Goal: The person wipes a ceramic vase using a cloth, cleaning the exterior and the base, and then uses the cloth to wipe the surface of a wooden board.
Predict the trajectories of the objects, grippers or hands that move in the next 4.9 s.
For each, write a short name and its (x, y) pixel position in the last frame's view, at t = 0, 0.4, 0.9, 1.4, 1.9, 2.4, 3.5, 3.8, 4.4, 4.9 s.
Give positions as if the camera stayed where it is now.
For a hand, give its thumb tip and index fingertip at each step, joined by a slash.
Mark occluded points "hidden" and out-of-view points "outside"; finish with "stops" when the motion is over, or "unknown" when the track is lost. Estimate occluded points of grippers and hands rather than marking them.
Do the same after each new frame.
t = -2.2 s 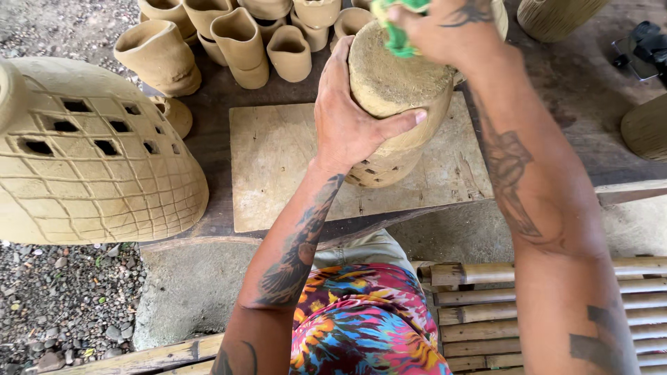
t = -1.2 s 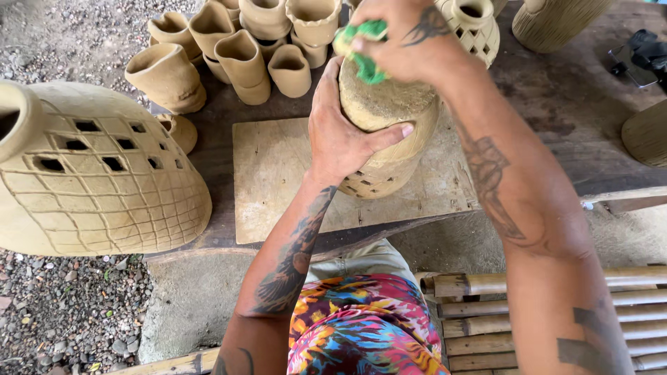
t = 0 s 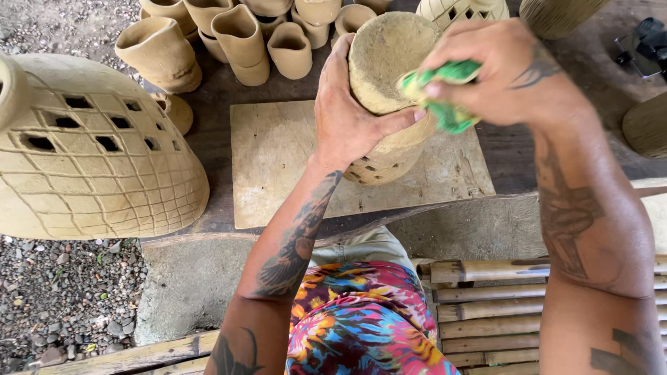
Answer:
perforated clay vase: (393, 100) (398, 109) (398, 103) (399, 101) (401, 102) (400, 103) (398, 118) (397, 108) (397, 103) (399, 108)
green and yellow cloth: (443, 94) (388, 34) (433, 52) (431, 51) (435, 38) (420, 44) (395, 77) (453, 47) (479, 74) (384, 20)
left hand: (419, 116)/(346, 37) (421, 114)/(351, 37) (420, 113)/(351, 35) (422, 113)/(356, 34) (425, 111)/(355, 33) (425, 111)/(356, 34) (423, 117)/(349, 39) (420, 119)/(366, 46) (420, 115)/(348, 37) (424, 117)/(358, 38)
right hand: (422, 94)/(418, 73) (382, 26)/(386, 11) (422, 53)/(425, 37) (419, 59)/(421, 44) (424, 43)/(427, 27) (415, 38)/(423, 27) (384, 62)/(386, 49) (433, 49)/(434, 37) (455, 75)/(453, 60) (378, 12)/(381, 2)

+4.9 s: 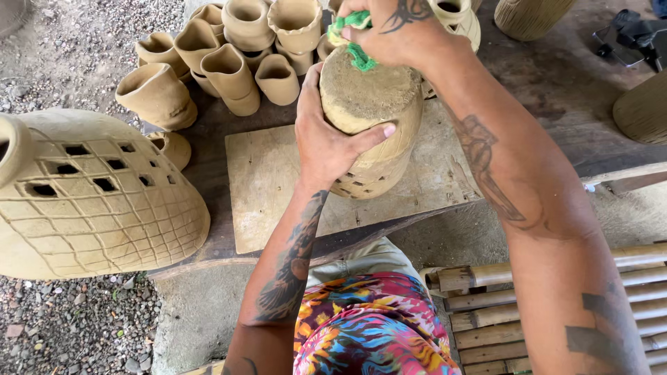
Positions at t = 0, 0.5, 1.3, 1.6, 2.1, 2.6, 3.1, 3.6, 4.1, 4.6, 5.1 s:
perforated clay vase: (371, 118) (382, 132) (370, 113) (371, 112) (374, 116) (369, 112) (371, 115) (364, 109) (361, 114) (356, 114) (353, 112)
green and yellow cloth: (352, 37) (326, 111) (393, 36) (398, 69) (405, 48) (428, 127) (419, 109) (403, 163) (412, 127) (406, 81) (399, 155)
left hand: (394, 124)/(325, 58) (379, 140)/(332, 92) (385, 138)/(322, 78) (386, 139)/(321, 78) (386, 140)/(326, 79) (378, 135)/(322, 77) (356, 83)/(330, 44) (339, 66)/(359, 30) (336, 65)/(357, 32) (325, 63)/(337, 40) (292, 88)/(314, 79)
right hand: (345, 31)/(347, 21) (332, 118)/(321, 122) (383, 29)/(381, 21) (382, 69)/(385, 61) (388, 48)/(392, 45) (429, 122)/(429, 115) (410, 110)/(411, 92) (405, 159)/(407, 149) (414, 128)/(420, 107) (414, 79)/(412, 53) (409, 150)/(407, 138)

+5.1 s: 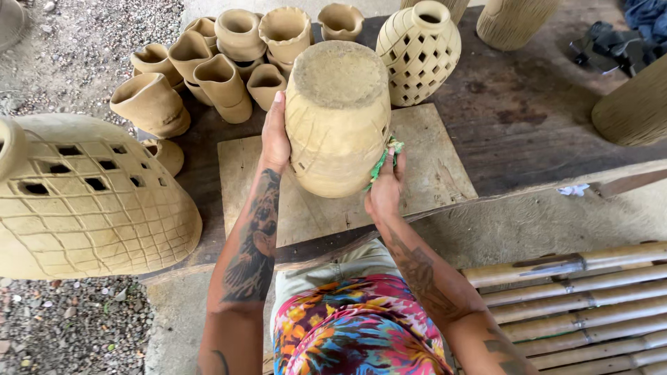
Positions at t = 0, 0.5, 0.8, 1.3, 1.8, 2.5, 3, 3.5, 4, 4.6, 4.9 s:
green and yellow cloth: (386, 158) (377, 98) (388, 149) (385, 139) (386, 103) (395, 111) (383, 165) (391, 136) (390, 124) (388, 118) (385, 154)
left hand: (278, 98)/(299, 89) (328, 81)/(307, 44) (323, 88)/(310, 48) (315, 80)/(303, 37) (308, 82)/(317, 43) (313, 82)/(319, 41) (309, 74)/(314, 50) (309, 76)/(316, 49) (306, 72)/(313, 44) (323, 78)/(318, 40) (316, 77)/(317, 38)
right hand: (394, 153)/(392, 142) (386, 115)/(391, 90) (391, 139)/(392, 122) (385, 137)/(383, 123) (392, 108)/(394, 82) (394, 104)/(389, 89) (390, 152)/(391, 140) (398, 123)/(396, 104) (388, 114)/(391, 94) (398, 115)/(401, 92) (396, 141)/(394, 121)

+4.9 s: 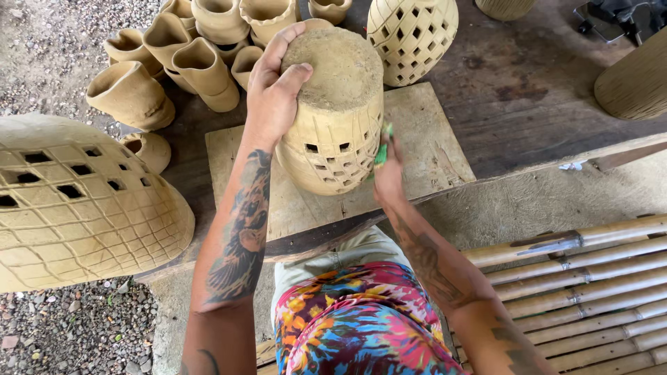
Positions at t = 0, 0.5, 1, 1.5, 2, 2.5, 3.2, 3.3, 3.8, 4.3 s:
green and yellow cloth: (382, 147) (385, 133) (378, 144) (375, 161) (380, 151) (374, 123) (366, 78) (383, 109) (379, 149) (381, 160)
left hand: (305, 70)/(304, 26) (304, 69)/(305, 27) (311, 65)/(318, 26) (306, 71)/(310, 27) (308, 68)/(312, 21) (296, 64)/(322, 28) (287, 53)/(309, 27) (289, 54)/(309, 28) (295, 64)/(326, 38) (300, 53)/(327, 28)
right hand: (393, 133)/(391, 112) (388, 120)/(391, 102) (387, 130)/(388, 113) (385, 138)/(388, 115) (381, 131)/(378, 117) (385, 121)/(389, 100) (382, 91)/(387, 56) (380, 114)/(381, 93) (383, 143)/(390, 123) (388, 140)/(389, 123)

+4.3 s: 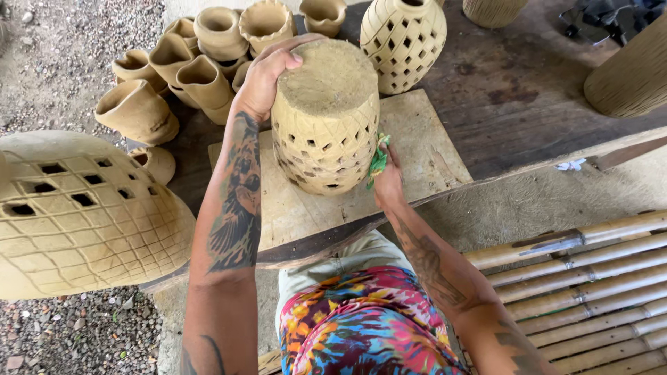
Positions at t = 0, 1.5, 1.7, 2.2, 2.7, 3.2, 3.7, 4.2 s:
green and yellow cloth: (378, 159) (370, 85) (374, 169) (380, 150) (377, 151) (374, 166) (380, 154) (380, 137)
left hand: (296, 58)/(321, 35) (290, 67)/(308, 41) (291, 65)/(309, 38) (290, 69)/(306, 43) (300, 69)/(316, 39) (297, 69)/(309, 33) (301, 69)/(315, 32) (300, 58)/(331, 25)
right hand: (384, 140)/(384, 124) (379, 104)/(385, 75) (384, 145)/(382, 129) (378, 140)/(375, 129) (387, 136)/(383, 119) (377, 151)/(381, 131) (380, 134)/(378, 121) (391, 116)/(390, 97)

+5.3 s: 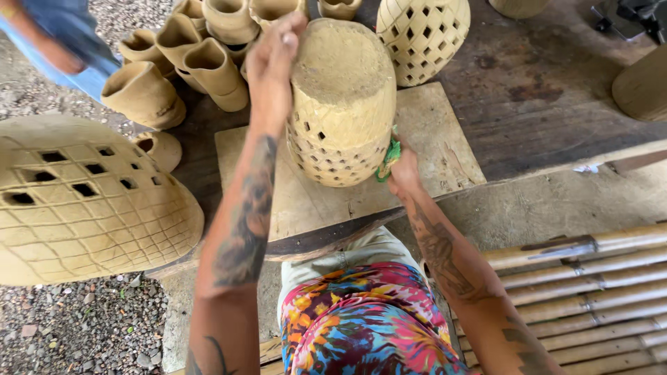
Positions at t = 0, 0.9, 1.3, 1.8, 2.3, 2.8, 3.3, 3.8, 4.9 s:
perforated clay vase: (342, 103) (337, 95) (340, 97) (336, 94) (334, 95) (336, 93) (336, 112) (344, 98) (456, 121)
green and yellow cloth: (389, 158) (386, 150) (400, 114) (388, 98) (389, 99) (392, 135) (326, 85) (400, 131) hidden
left hand: (299, 45)/(316, 18) (305, 63)/(298, 14) (309, 66)/(301, 15) (309, 54)/(314, 6) (303, 55)/(313, 11) (293, 53)/(301, 14) (342, 151)/(277, 75) (321, 149)/(281, 91) (416, 200)/(414, 125)
right hand: (389, 143)/(386, 129) (402, 115)/(398, 99) (394, 91)/(385, 76) (402, 92)/(408, 60) (403, 94)/(402, 72) (394, 123)/(390, 113) (324, 87)/(317, 74) (393, 116)/(393, 94) (472, 126)/(444, 119)

